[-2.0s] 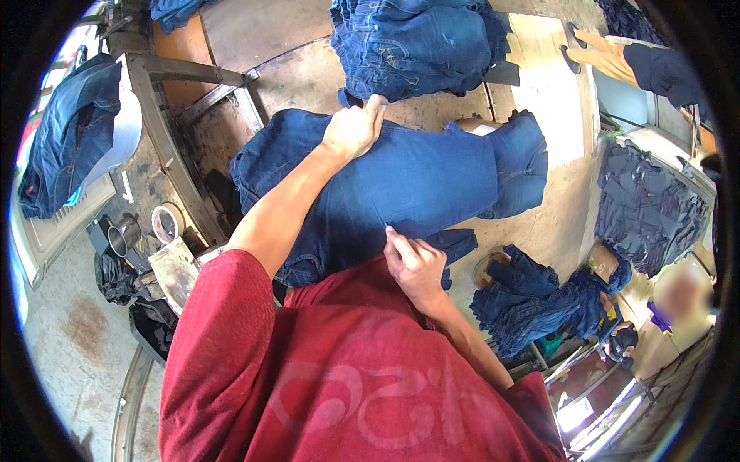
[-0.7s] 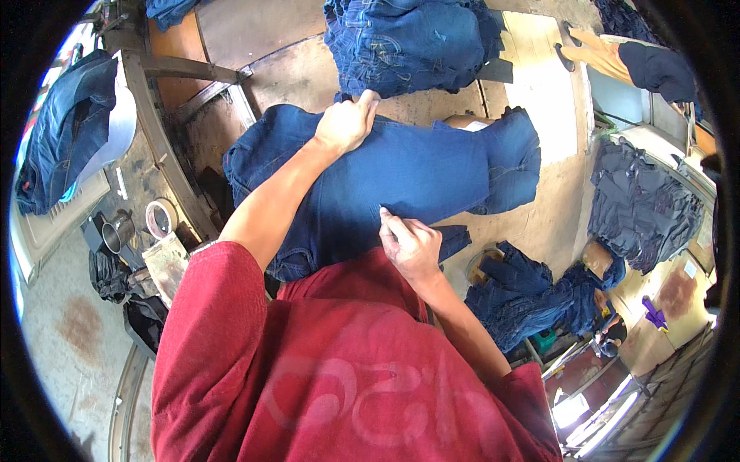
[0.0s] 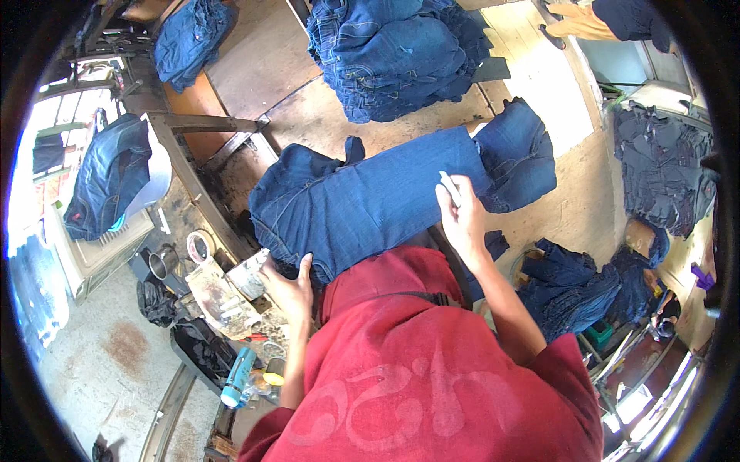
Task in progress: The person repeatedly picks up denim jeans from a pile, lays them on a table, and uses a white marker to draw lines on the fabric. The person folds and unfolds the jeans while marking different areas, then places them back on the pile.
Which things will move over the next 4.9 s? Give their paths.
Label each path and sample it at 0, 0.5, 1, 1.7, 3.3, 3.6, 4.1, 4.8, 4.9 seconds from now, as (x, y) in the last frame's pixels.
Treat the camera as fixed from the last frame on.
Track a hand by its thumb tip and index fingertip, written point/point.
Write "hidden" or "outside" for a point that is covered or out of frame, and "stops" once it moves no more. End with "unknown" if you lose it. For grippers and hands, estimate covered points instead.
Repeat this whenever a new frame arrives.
blue denim jeans: (364, 206) (359, 201) (366, 189) (372, 191) (374, 184) (372, 186) (366, 189) (511, 156) (539, 137)
white marker: (450, 187) (417, 185) (428, 198) (439, 211) (432, 249) (408, 258) (493, 204) (541, 150) (545, 145)
left hand: (295, 253)/(263, 256) (355, 273)/(336, 249) (378, 235)/(376, 225) (382, 240)/(390, 233) (388, 272)/(387, 237) (386, 279)/(391, 248) (351, 258)/(347, 231) (493, 120)/(492, 102) (533, 87)/(530, 71)
right hand: (441, 189)/(446, 183) (412, 192)/(418, 183) (409, 200)/(430, 210) (416, 211)/(427, 221) (435, 256)/(441, 255) (407, 274)/(417, 278) (476, 207)/(482, 208) (626, 176)/(616, 163) (655, 181)/(647, 171)

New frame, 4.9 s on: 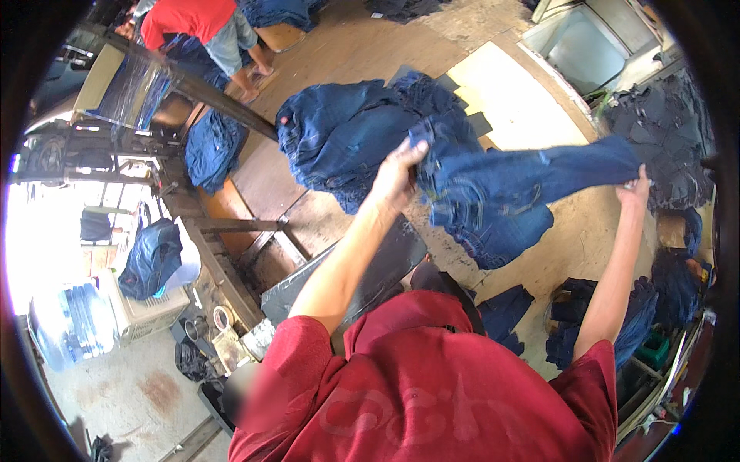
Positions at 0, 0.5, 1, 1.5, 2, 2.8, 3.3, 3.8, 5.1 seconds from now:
blue denim jeans: (515, 179) (365, 124) (356, 142) stops
blue denim jeans: (506, 234) (506, 234) (506, 234) (519, 168) (540, 160) (357, 248) (343, 274) (278, 273) (272, 294)
white marker: (498, 187) (521, 157) (478, 232) (512, 226) (517, 227) (447, 266) (449, 241) (464, 216) (580, 158)
left hand: (423, 146)/(427, 130) (260, 160)/(257, 152) (316, 266)/(311, 261) (343, 254)/(335, 243) (483, 185)/(498, 195) (308, 275)/(320, 263) (248, 312)/(259, 304) (378, 285)/(362, 258) (304, 268)/(299, 265)
right hand: (637, 163)/(626, 157) (511, 160)/(515, 170) (483, 238)/(483, 232) (505, 228)/(510, 226) (502, 228)/(508, 229) (429, 273)/(440, 273) (463, 215)/(438, 223) (468, 181)/(462, 199) (554, 136)/(553, 139)

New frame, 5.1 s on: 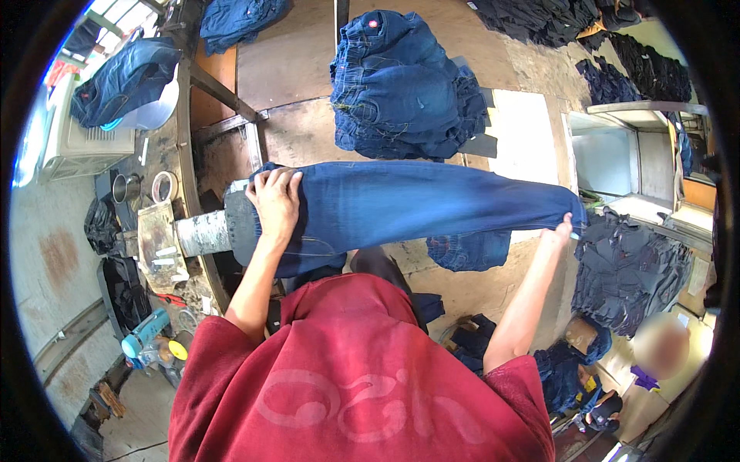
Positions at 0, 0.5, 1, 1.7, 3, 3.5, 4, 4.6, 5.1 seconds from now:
blue denim jeans: (393, 204) (410, 202) (367, 210) (376, 210) (339, 209) stops
white marker: (572, 236) (615, 218) (287, 209) (570, 184) (376, 217) (373, 186) (376, 187) stops
left hand: (294, 176)/(289, 169) (441, 247)/(456, 217) (438, 253)/(445, 230) (295, 216)/(277, 176) (379, 168)/(371, 161) stops
right hand: (566, 207)/(561, 208) (586, 183)/(593, 186) (298, 211)/(290, 198) (546, 176)/(554, 176) (374, 225)/(377, 212) (373, 194)/(374, 188) (376, 194)/(376, 190) stops

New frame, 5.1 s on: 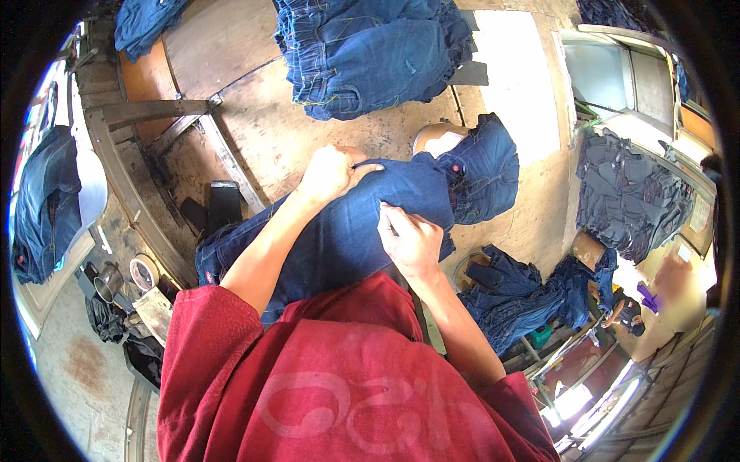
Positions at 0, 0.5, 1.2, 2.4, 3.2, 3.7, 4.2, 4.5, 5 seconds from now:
blue denim jeans: (339, 233) (339, 234) (337, 237) (323, 241) (324, 238) stops
white marker: (384, 207) (385, 208) (466, 212) (292, 251) (293, 244) (295, 242) (299, 247) stops
left hand: (380, 170)/(360, 168) (378, 172)/(365, 163) (365, 176)/(354, 166) (287, 219)/(280, 215) (288, 214)/(278, 212) (289, 213)/(281, 208) stops
right hand: (385, 214)/(386, 214) (387, 216)/(387, 218) (453, 218)/(459, 211) (294, 256)/(290, 251) (294, 253)/(294, 252) (295, 252)/(296, 248) (300, 252)/(300, 251) (301, 251)/(301, 249) (303, 257)/(301, 251)

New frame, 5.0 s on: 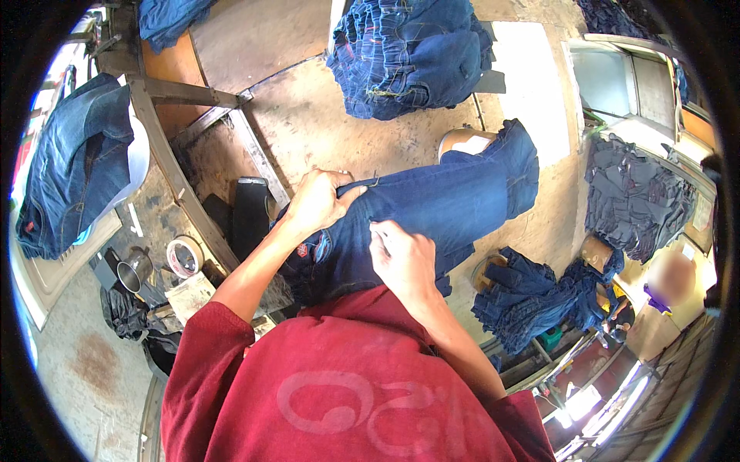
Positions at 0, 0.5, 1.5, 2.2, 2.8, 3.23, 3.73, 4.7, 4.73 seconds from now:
blue denim jeans: (399, 217) (399, 218) (400, 218) (401, 217) (401, 219) (401, 218) (389, 223) (403, 241) (401, 241)
white marker: (376, 229) (376, 233) (379, 236) (381, 231) (382, 235) (382, 229) (448, 241) (458, 285) (455, 289)
left hand: (362, 192)/(353, 188) (365, 199)/(353, 191) (363, 189)/(354, 189) (364, 190)/(354, 189) (362, 190)/(353, 189) (362, 192)/(357, 186) (308, 269)/(269, 257) (369, 300)/(373, 289) (366, 301)/(369, 289)
right hand: (378, 237)/(377, 231) (378, 241)/(377, 237) (377, 240)/(380, 239) (380, 237)/(382, 237) (382, 238)/(384, 238) (382, 236)/(383, 235) (439, 243)/(443, 234) (456, 283)/(458, 279) (451, 289)/(453, 286)

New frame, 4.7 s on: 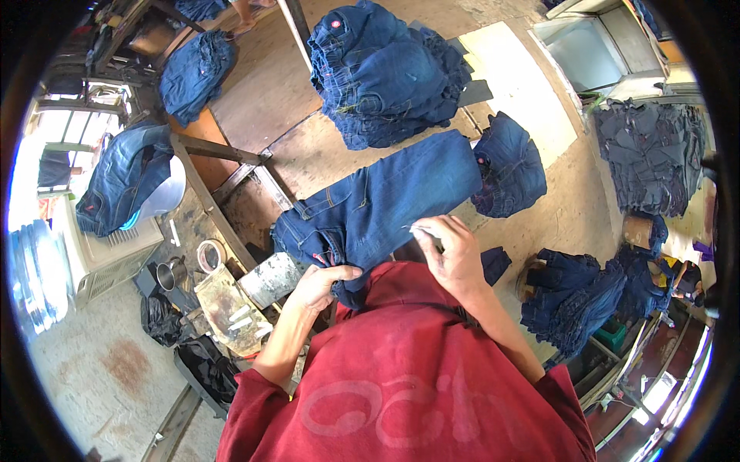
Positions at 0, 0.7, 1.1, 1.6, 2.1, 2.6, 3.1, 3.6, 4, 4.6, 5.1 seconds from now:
blue denim jeans: (376, 210) (378, 211) (376, 211) (373, 209) (367, 213) (368, 216) (368, 214) (366, 213) (371, 211) (375, 211) (394, 195)
white marker: (423, 232) (390, 262) (395, 253) (387, 231) (371, 240) (368, 241) (367, 242) (375, 240) (373, 233) (412, 161) (447, 167)
left hand: (354, 269)/(358, 260) (348, 275)/(353, 267) (345, 272)/(350, 268) (343, 269)/(347, 261) (347, 277)/(352, 264) (349, 275)/(353, 265) (351, 279)/(354, 253) (351, 276)/(354, 258) (344, 278)/(348, 250) (334, 266)/(336, 245) (386, 203)/(397, 204)
right hand: (419, 232)/(420, 229) (389, 255)/(397, 254) (390, 257)/(392, 248) (386, 235)/(389, 226) (372, 246)/(373, 234) (368, 248)/(370, 234) (368, 249)/(369, 236) (374, 241)/(376, 231) (376, 232)/(375, 222) (410, 165)/(407, 161) (450, 160)/(441, 158)

